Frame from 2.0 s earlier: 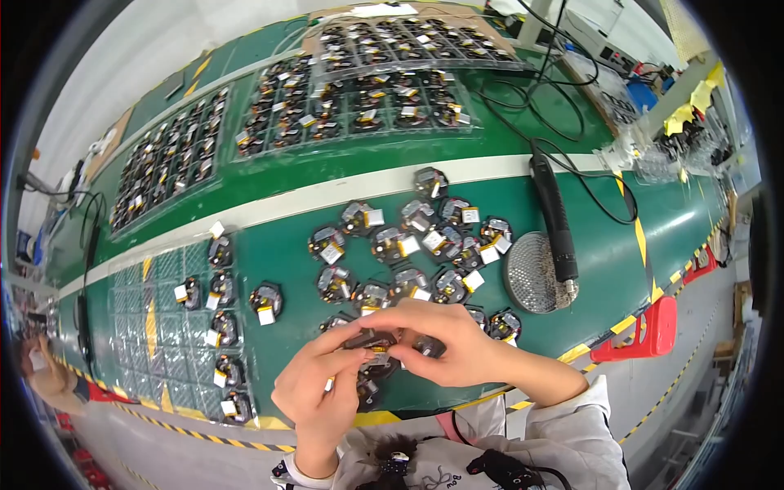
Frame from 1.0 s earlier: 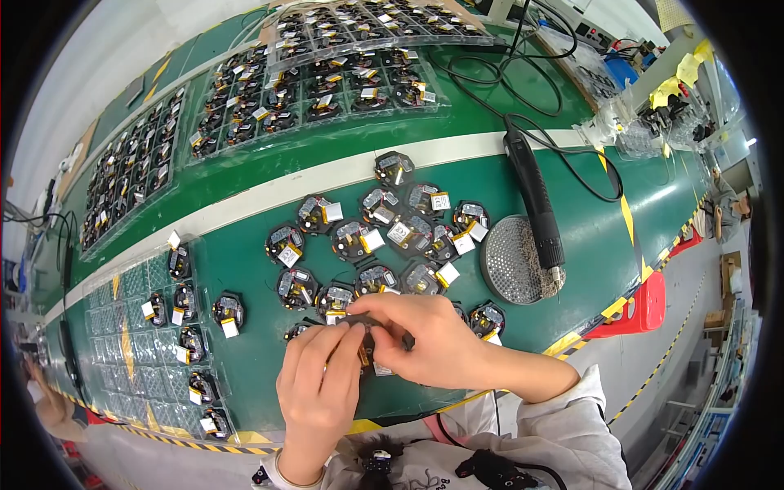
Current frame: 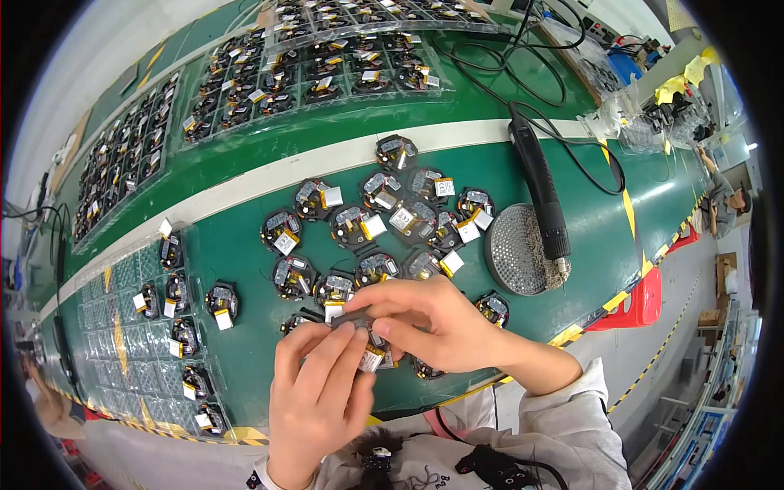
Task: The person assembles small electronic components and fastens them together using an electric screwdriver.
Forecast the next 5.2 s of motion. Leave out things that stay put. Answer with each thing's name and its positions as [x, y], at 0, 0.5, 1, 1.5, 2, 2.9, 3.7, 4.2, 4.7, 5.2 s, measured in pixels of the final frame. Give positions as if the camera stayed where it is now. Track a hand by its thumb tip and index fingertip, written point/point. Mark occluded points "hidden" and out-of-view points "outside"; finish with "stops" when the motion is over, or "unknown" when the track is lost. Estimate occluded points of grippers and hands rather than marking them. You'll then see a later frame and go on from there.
round black module with battery: [361, 333] [257, 368] stops
round black module with battery: hidden [328, 397] [326, 351] [346, 328] [371, 324] [384, 325] [370, 341] [372, 339] [373, 345] [363, 338]
left hand: [364, 372]/[359, 337] [274, 391]/[255, 365] [339, 370]/[310, 339] [348, 361]/[331, 350] [385, 361]/[366, 326] [379, 354]/[369, 327] [347, 354]/[357, 343] [354, 360]/[362, 347] [359, 369]/[356, 343] [333, 379]/[345, 338]
right hand: [381, 328]/[346, 306] [366, 334]/[334, 314] [352, 340]/[346, 334] [375, 330]/[341, 291] [405, 324]/[377, 297] [394, 319]/[386, 311] [383, 332]/[365, 313] [385, 330]/[356, 307] [383, 331]/[353, 310] [374, 337]/[349, 309]

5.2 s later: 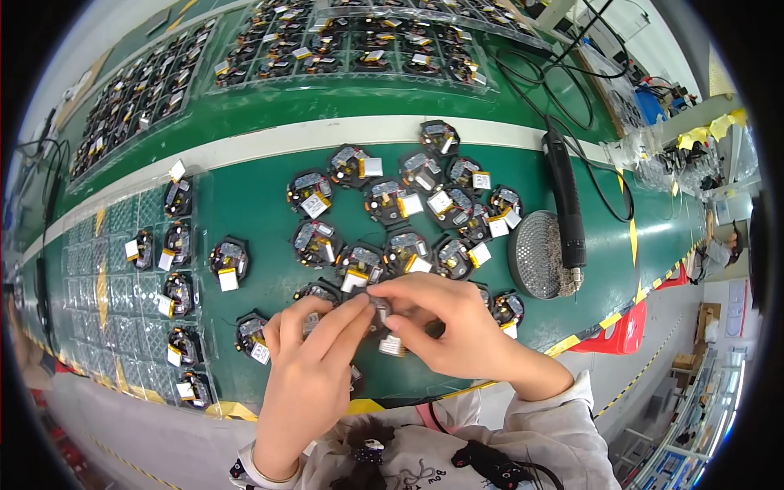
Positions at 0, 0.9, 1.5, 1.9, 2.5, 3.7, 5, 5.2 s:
round black module with battery: [382, 318] [420, 336] [446, 348] stops
round black module with battery: hidden [355, 362] [391, 333] [378, 333] [389, 325] [393, 320] [377, 379] [377, 372]
left hand: [342, 359]/[362, 317] [337, 370]/[338, 347] [369, 350]/[383, 341] [360, 346]/[338, 335] [364, 321]/[383, 298] [376, 354]/[392, 320] [348, 398]/[373, 383] [354, 383]/[371, 371]
right hand: [393, 318]/[373, 286] [379, 367]/[354, 340] [413, 336]/[397, 297] [413, 335]/[396, 294] [414, 323]/[403, 277] [416, 313]/[395, 281] [400, 368]/[371, 337] [402, 367]/[374, 334]

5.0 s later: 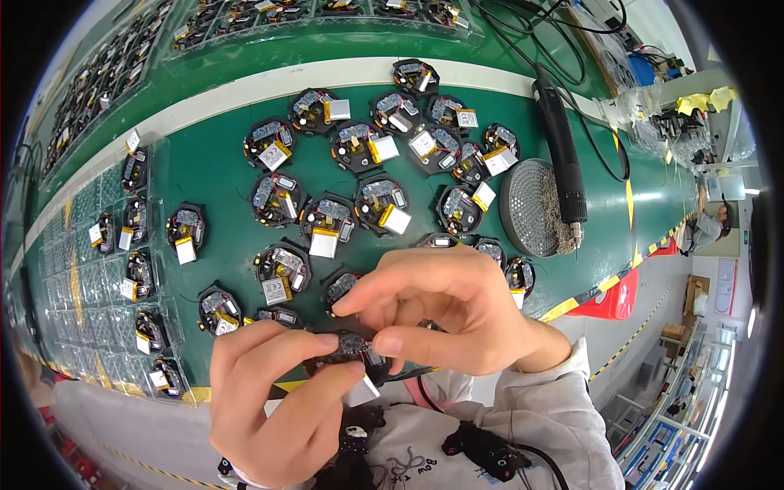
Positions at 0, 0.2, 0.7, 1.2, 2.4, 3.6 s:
round black module with battery: [279, 321] [279, 321] [279, 321] [279, 321] [279, 332] [330, 318]
left hand: [320, 380]/[347, 361] [327, 361]/[341, 349] [323, 358]/[329, 343] [335, 369]/[353, 352] [269, 336]/[264, 315] [278, 359]/[281, 379]
right hand: [379, 341]/[340, 305] [381, 340]/[343, 301] [381, 345]/[342, 303] [386, 345]/[345, 303] [353, 332]/[328, 312] [374, 312]/[335, 266]

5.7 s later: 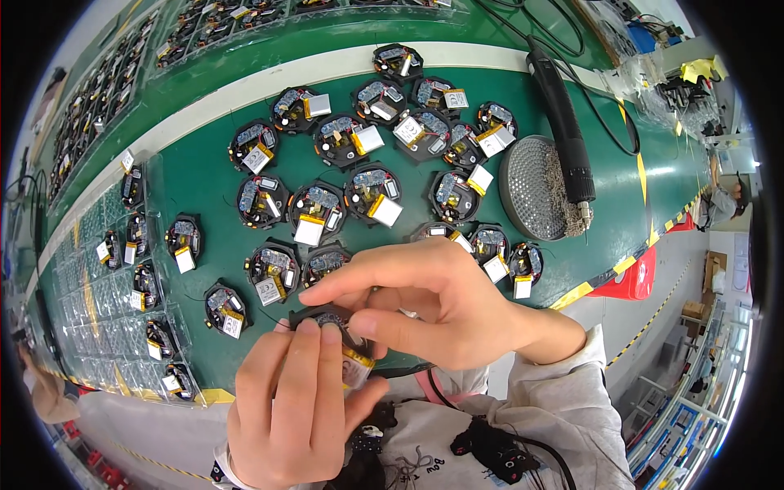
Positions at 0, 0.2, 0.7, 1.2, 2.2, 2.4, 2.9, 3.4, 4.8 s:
round black module with battery: [333, 336] [325, 341] [319, 353] [327, 359] [279, 366] [281, 346] [278, 346] [272, 346] [270, 343]
left hand: [346, 372]/[324, 333] [342, 377]/[320, 340] [344, 385]/[313, 350] [313, 376]/[317, 363] [309, 385]/[282, 360] [314, 364]/[281, 338] [309, 360]/[293, 349] [302, 358]/[289, 333] unknown
right hand: [360, 322]/[308, 291] [358, 326]/[305, 299] [354, 341]/[301, 310] [362, 353]/[307, 323] [352, 372]/[307, 350] [351, 366]/[312, 347] [367, 322]/[339, 315] [380, 273]/[356, 258] [381, 284]/[350, 276]

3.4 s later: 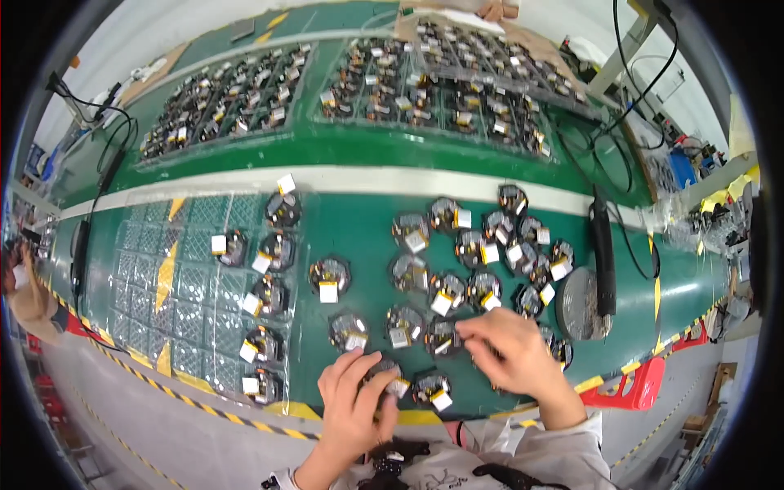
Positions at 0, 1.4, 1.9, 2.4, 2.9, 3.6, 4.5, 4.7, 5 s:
black electric screwdriver: [603, 260] [603, 260] [603, 260] [603, 260] [603, 260] [610, 245] [601, 230] [602, 226] [608, 221]
left hand: [387, 394]/[391, 371] outside outside [529, 465]/outside [592, 273]/[578, 256] [619, 254]/[595, 219] [610, 239]/[594, 213] [610, 240]/[594, 212] [614, 236]/[596, 204]
right hand: [473, 342]/[465, 328] [471, 350]/[459, 339] [472, 352]/[460, 341] [615, 291]/[615, 279] [605, 276]/[602, 267] [597, 323]/[611, 290] [584, 304]/[597, 296] stops

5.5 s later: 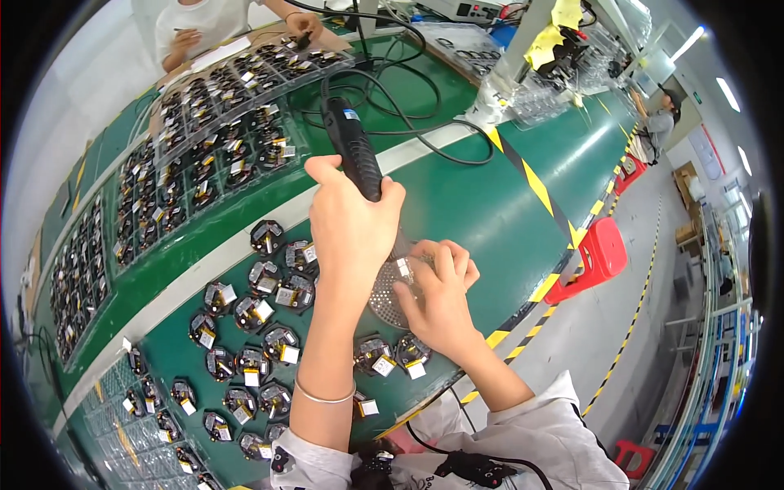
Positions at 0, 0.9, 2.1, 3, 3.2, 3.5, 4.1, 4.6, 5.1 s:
left hand: [386, 181]/[339, 167] [377, 183]/[333, 175] [378, 172]/[334, 165] [389, 184]/[348, 176] [385, 184]/[345, 177] [388, 180]/[351, 175] [372, 180]/[333, 173] [386, 180]/[346, 175] [395, 182]/[357, 178]
right hand: [406, 286]/[409, 266] [393, 273]/[404, 261] [409, 284]/[402, 272] [408, 275]/[409, 277] [406, 279]/[405, 283] [409, 277]/[408, 279] [415, 286]/[411, 278] [408, 287]/[413, 277] [413, 268]/[423, 262]

